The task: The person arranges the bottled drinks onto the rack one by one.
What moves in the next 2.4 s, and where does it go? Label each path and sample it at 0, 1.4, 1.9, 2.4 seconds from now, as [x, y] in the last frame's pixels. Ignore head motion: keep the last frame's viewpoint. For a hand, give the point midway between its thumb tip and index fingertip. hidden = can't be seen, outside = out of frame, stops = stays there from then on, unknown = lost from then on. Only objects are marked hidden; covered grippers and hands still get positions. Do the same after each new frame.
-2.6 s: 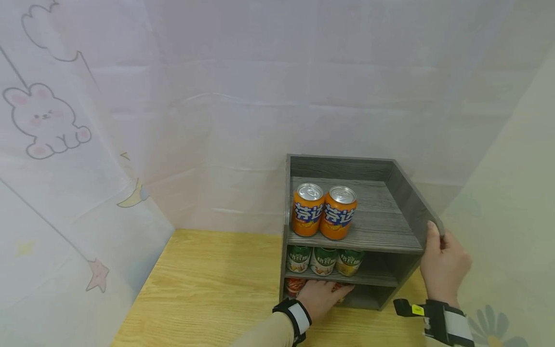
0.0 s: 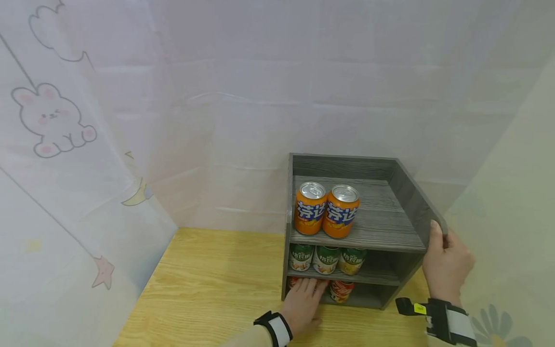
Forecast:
left hand: [332, 306] [347, 318] [348, 318] [355, 321]

